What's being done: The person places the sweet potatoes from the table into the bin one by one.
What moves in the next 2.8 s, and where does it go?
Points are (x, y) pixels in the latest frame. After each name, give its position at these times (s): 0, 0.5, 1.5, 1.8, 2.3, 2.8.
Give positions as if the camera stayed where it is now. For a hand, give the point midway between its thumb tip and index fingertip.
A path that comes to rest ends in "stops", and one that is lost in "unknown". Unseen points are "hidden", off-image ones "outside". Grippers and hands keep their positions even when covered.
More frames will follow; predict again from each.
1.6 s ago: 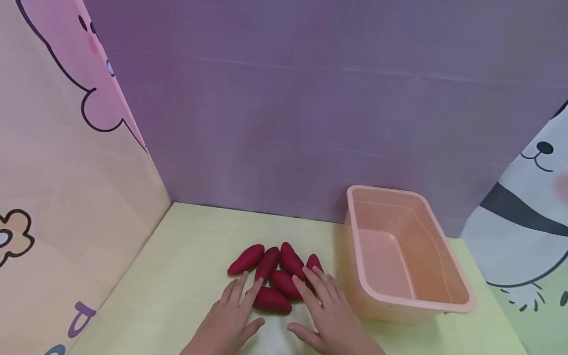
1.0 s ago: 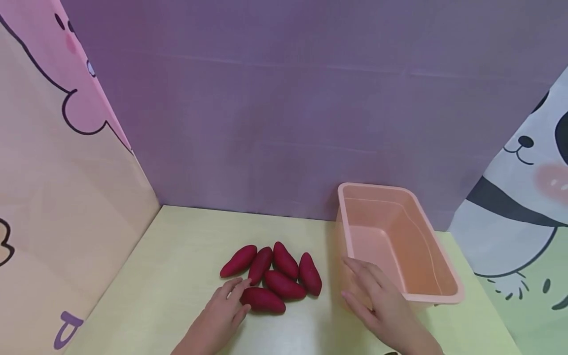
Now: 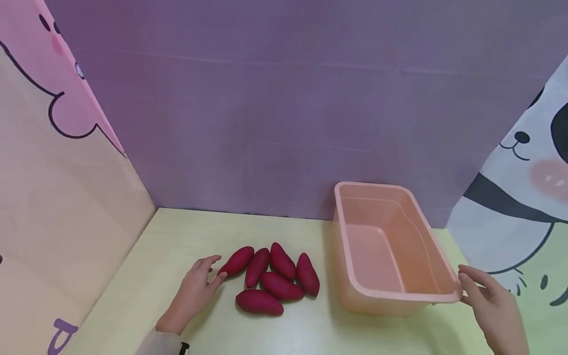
red sweet potato: (236, 262) (237, 261) (237, 259) (238, 250) (261, 229) (303, 203)
left hand: (218, 262) (220, 264) (224, 262) (226, 257) (248, 237) (288, 211)

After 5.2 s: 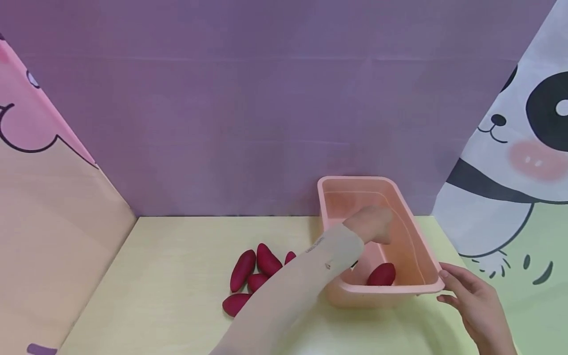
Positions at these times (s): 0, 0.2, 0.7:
left hand: (373, 235) (368, 231) (317, 243)

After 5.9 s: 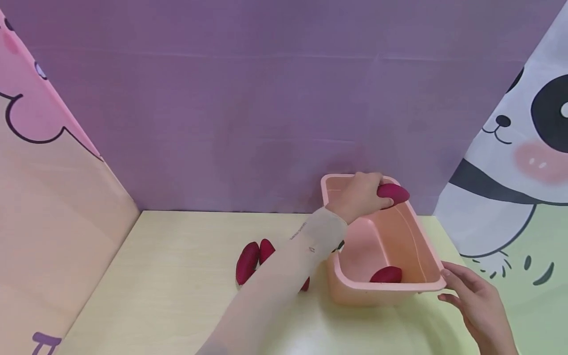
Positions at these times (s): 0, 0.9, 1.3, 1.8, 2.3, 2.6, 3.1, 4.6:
red sweet potato: hidden (392, 242) (380, 262) (364, 264) stops

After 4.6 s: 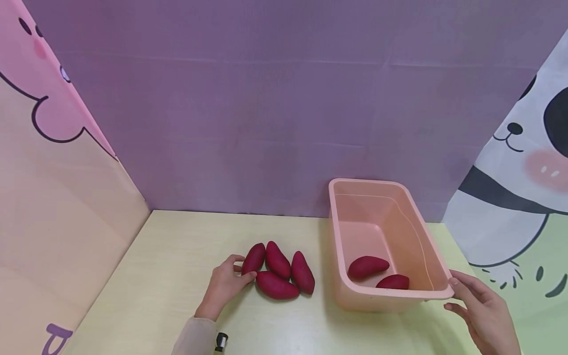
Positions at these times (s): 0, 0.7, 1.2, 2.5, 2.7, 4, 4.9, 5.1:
red sweet potato: (253, 260) (252, 258) (257, 245) (377, 190) (400, 192) hidden hidden (351, 235)
left hand: (244, 264) (242, 263) (247, 250) (360, 194) (383, 198) (382, 246) (372, 224) (356, 227)

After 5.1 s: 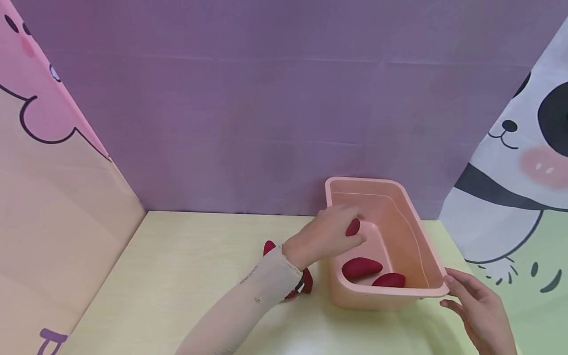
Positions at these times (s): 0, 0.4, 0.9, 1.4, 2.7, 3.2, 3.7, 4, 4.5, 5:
red sweet potato: (291, 294) (291, 294) (291, 294) (291, 294) (269, 287) (270, 289) (272, 278) (278, 265) (285, 243) (310, 222)
left hand: (354, 226) (324, 238) (280, 257) (260, 274) (261, 283) (261, 284) (265, 274) (268, 263) (275, 243) (303, 222)

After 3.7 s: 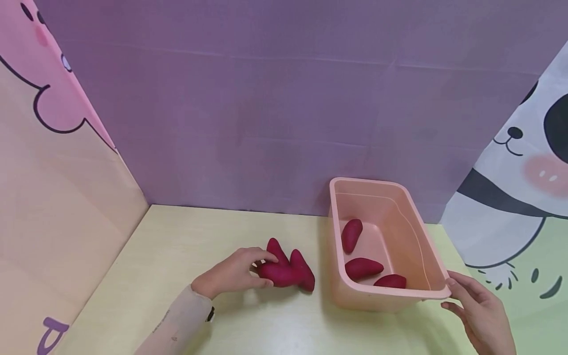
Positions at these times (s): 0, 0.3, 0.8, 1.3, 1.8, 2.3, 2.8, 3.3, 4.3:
red sweet potato: (280, 274) (286, 261) (294, 240) (318, 220) (363, 204) (404, 210) (407, 221) (391, 245) (377, 253)
left hand: (268, 271) (272, 260) (280, 240) (308, 221) (352, 208) (393, 214) (393, 225) (381, 247) (381, 232)

